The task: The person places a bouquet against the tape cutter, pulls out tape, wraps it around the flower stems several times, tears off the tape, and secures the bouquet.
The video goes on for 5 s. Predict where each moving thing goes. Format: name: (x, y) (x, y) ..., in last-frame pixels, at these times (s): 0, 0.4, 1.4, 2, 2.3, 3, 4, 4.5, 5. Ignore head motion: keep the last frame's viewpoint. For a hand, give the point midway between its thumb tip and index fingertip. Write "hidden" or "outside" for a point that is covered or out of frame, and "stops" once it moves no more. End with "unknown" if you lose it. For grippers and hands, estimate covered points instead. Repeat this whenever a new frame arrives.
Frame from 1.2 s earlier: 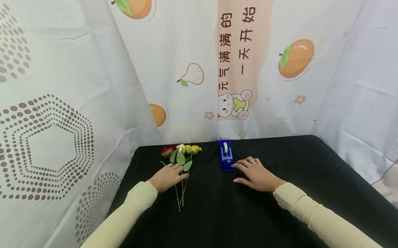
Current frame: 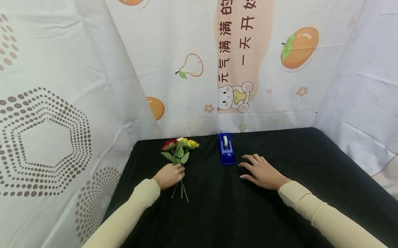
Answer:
bouquet of artificial flowers: (180, 156) (177, 159) (170, 172) (167, 180) (167, 182) (181, 189) (193, 188) (195, 188) (192, 185)
left hand: (184, 175) (187, 179) (199, 181) (204, 185) (204, 188) (220, 197) (229, 198) stops
right hand: (244, 172) (244, 172) (215, 193) (223, 189) (225, 191) (241, 198) (251, 197) stops

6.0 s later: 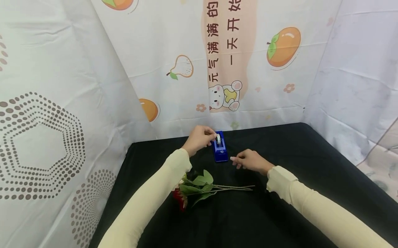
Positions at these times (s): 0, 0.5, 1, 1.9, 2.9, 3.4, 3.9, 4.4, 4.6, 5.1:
strip of clear tape: hidden hidden hidden (219, 146) (221, 148) (220, 150) (222, 155) (222, 160) (222, 162) (224, 170)
left hand: (221, 137) (223, 152) stops
right hand: (237, 162) (229, 150) (226, 149) (225, 149) (228, 152) (225, 156) (229, 165) (230, 175) (232, 179) (235, 194)

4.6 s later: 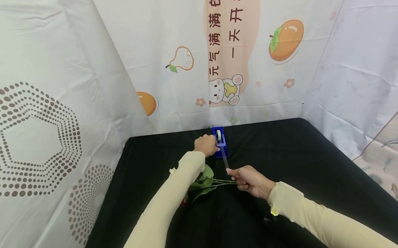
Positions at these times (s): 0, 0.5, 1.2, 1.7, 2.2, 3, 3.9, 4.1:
bouquet of artificial flowers: (202, 183) (202, 183) (202, 183) (190, 180) stops
strip of clear tape: (224, 158) (226, 166) (227, 171) stops
left hand: (222, 148) (223, 148) (226, 165) (220, 191) (221, 188) (223, 189) (229, 190) (230, 190)
right hand: (233, 175) (236, 190) (235, 197) (235, 197) (234, 198) (230, 198) (233, 192) (233, 188)

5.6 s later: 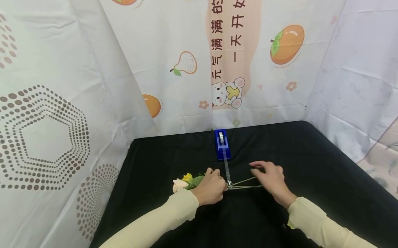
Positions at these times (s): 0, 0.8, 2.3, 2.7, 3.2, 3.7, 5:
bouquet of artificial flowers: (195, 182) (196, 180) (193, 182) (195, 182) (194, 179) (195, 175) (193, 174)

